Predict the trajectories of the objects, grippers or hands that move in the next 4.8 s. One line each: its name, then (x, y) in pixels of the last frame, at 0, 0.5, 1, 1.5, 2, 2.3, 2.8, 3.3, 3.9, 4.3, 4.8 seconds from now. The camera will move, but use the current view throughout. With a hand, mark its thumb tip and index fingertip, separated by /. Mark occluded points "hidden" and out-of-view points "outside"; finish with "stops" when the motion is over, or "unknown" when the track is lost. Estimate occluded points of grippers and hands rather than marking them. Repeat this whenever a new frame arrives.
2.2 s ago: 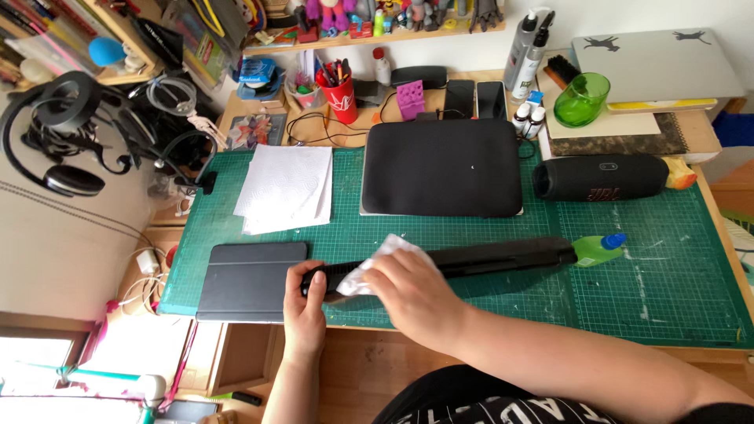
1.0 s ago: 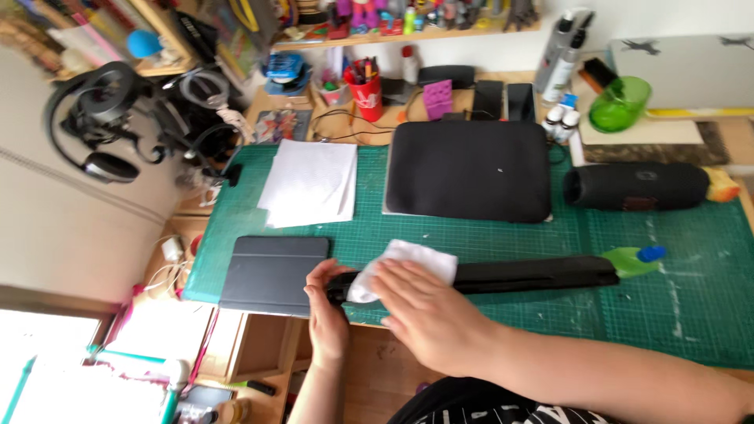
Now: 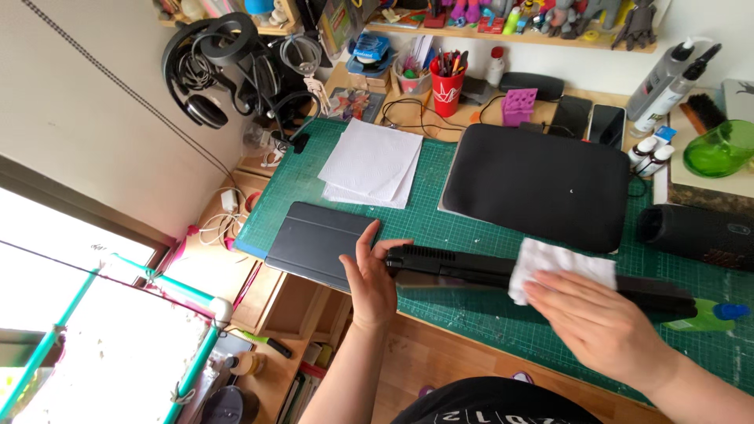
black laptop: (536, 280) (529, 285) (524, 292) (524, 290) (522, 289) (485, 291) (483, 294) (505, 320) (542, 326) (525, 310) (516, 325)
folded white paper towel: (556, 269) (555, 280) (381, 253) (380, 261) (386, 255) (379, 257) (375, 253) (399, 262) (457, 289) (594, 327) (648, 371)
left hand: (338, 254)/(378, 220) (334, 261)/(380, 227) (339, 261)/(384, 233) (341, 259)/(385, 234) (340, 260)/(377, 231) (334, 266)/(365, 228) (330, 274)/(352, 233) (364, 255)/(365, 233) (363, 245)/(371, 225) (359, 239)/(378, 224) (358, 248)/(384, 242)
right hand: (546, 316)/(533, 296) (563, 293)/(567, 278) (384, 262)/(383, 254) (387, 278)/(378, 274) (377, 267)/(377, 264) (374, 269)/(369, 261) (367, 263)/(367, 258) (391, 264)/(389, 257) (454, 316)/(448, 278) (594, 358)/(596, 311) (688, 374)/(640, 345)

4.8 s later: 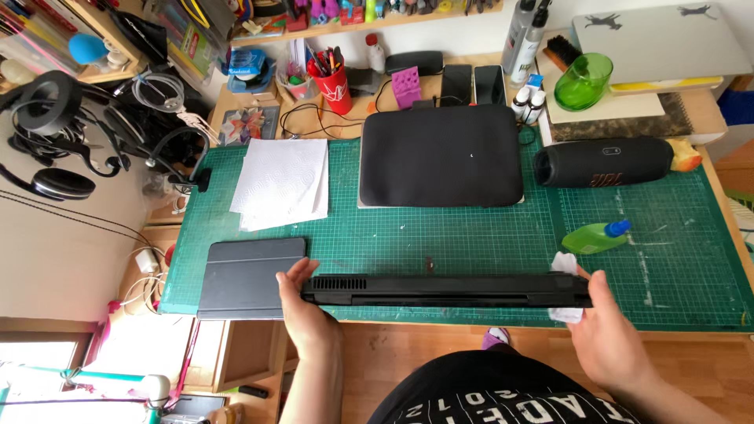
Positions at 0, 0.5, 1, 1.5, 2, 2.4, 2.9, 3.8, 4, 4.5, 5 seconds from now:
black laptop: (448, 291) (445, 315) (438, 285) (433, 276) stops
folded white paper towel: (565, 286) (553, 296) (540, 282) (543, 277) (509, 274) (469, 274) (476, 273) (512, 280) (530, 274) (600, 239) (522, 251)
left hand: (277, 276)/(305, 259) (318, 348)/(319, 320) (333, 314)/(335, 300) (345, 302)/(337, 297) (340, 287)/(330, 285) (448, 268)/(448, 264) (465, 271)/(454, 267) (461, 264)/(469, 266) (493, 269)/(491, 257) (561, 242)/(545, 205) (513, 239)/(514, 231)
right hand: (593, 276)/(555, 266) (555, 319)/(540, 295) (529, 292)/(530, 271) (549, 269)/(549, 255) (524, 260)/(513, 255) (475, 277)/(465, 261) (495, 261)/(476, 258) (548, 271)/(531, 281) (571, 274)/(558, 274) (628, 260)/(626, 244) (612, 251)/(648, 207)

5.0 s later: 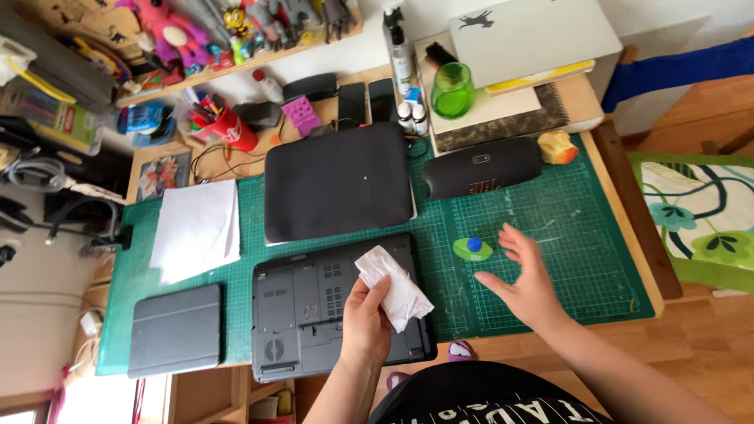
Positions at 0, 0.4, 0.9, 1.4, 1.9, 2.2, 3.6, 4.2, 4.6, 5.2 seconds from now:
folded white paper towel: (395, 287) (392, 295) (394, 299) (391, 290) (393, 282) (346, 262) (384, 260) (385, 259) (395, 246) (321, 263)
green spray bottle with blue cap: (471, 249) (453, 296) (443, 317) (449, 329) (454, 305) (502, 243) (509, 240) (509, 229) (502, 234) (502, 234)
left hand: (384, 277)/(388, 267) (376, 288)/(389, 279) (376, 289)/(391, 277) (372, 280)/(389, 272) (372, 272)/(386, 263) (342, 269)/(341, 258) (413, 272)/(380, 245) (415, 280)/(387, 250) (424, 263)/(407, 237) (352, 274)/(329, 252)
right hand: (480, 274)/(504, 228) (447, 297)/(429, 247) (428, 322)/(398, 269) (435, 334)/(404, 283) (448, 308)/(442, 250) (498, 250)/(508, 230) (505, 247)/(520, 234) (503, 233)/(532, 203) (506, 268)/(556, 221) (404, 292)/(400, 265)

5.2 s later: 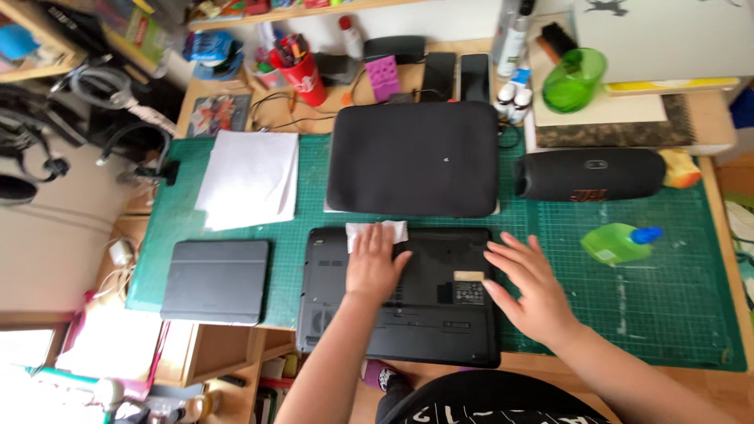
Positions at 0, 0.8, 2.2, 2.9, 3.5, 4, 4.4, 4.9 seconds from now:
folded white paper towel: (377, 234) (389, 246) (458, 304) (469, 329) (353, 253) (321, 275) (313, 250) (332, 325)
left hand: (410, 252)/(387, 224) (337, 305)/(315, 288) (337, 304)/(318, 284) (310, 305)/(301, 288) (266, 323)/(296, 294) (258, 327)/(293, 296) (258, 324)/(294, 295) (256, 333)/(291, 302)
right hand: (486, 285)/(487, 255) (387, 284)/(380, 257) (469, 354)/(458, 305) (486, 380)/(462, 329) (354, 303)/(350, 259) (338, 314)/(327, 284) (328, 275)/(314, 249) (356, 355)/(332, 329)

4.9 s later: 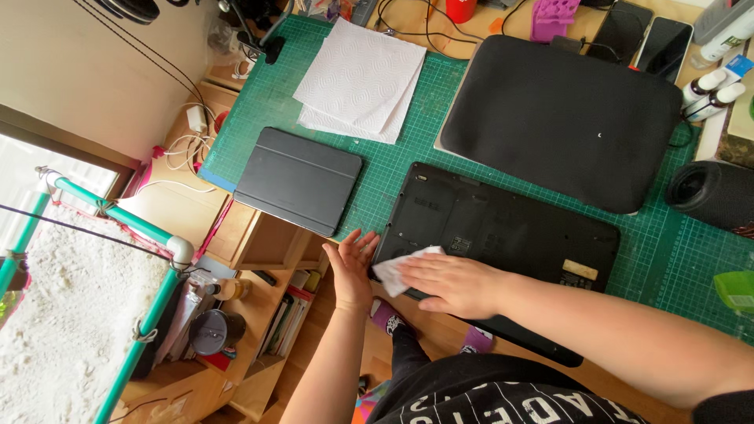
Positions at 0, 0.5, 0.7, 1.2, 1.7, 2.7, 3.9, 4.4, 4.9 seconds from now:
folded white paper towel: (404, 269) (528, 234) stops
left hand: (324, 244)/(361, 228) (390, 267)/(373, 243) (418, 286)/(406, 259) (491, 314)/(451, 278) (488, 303)/(455, 274) (489, 327)/(449, 279) (487, 333)/(449, 286) (490, 335)/(453, 290) (486, 359)/(456, 299)
right hand: (421, 308)/(401, 272) (512, 278)/(519, 236) (509, 278)/(519, 236) (507, 281)/(520, 237) (506, 281)/(520, 237) (505, 280)/(518, 238) (504, 279)/(517, 236) (506, 280)/(518, 237) (567, 259)/(559, 235)

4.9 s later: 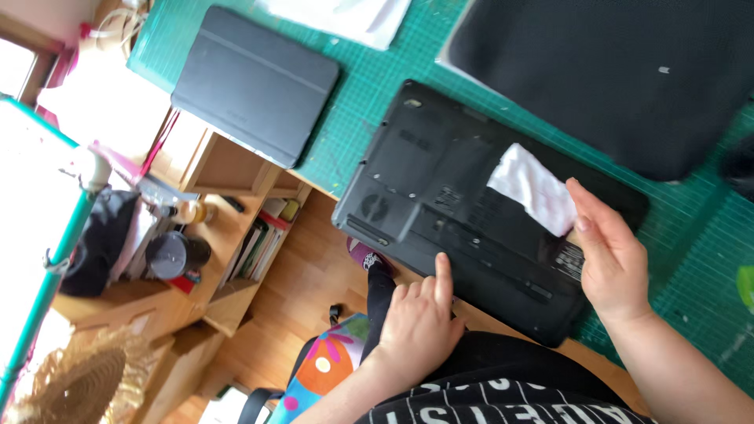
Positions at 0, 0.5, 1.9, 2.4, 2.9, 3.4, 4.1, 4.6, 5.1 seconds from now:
black laptop: (487, 211) (487, 211) (475, 210) (469, 205) (477, 212) stops
folded white paper towel: (534, 191) (534, 191) (351, 159) (361, 137) (364, 101) (367, 111) (399, 98) (400, 101) (394, 94)
left hand: (462, 321)/(438, 256) (449, 323)/(432, 259) (288, 216)/(344, 211) (279, 213)/(347, 205) (325, 205)/(348, 210) (344, 208)/(352, 211) (355, 179)/(329, 157) (396, 168)/(366, 132) (396, 167)/(367, 134)
right hand: (577, 225)/(573, 193) (564, 292)/(566, 281) (355, 210)/(346, 165) (353, 188)/(344, 142) (359, 130)/(355, 83) (372, 106)/(368, 95) (401, 107)/(401, 93) (406, 110)/(404, 100) (401, 103)/(400, 96)

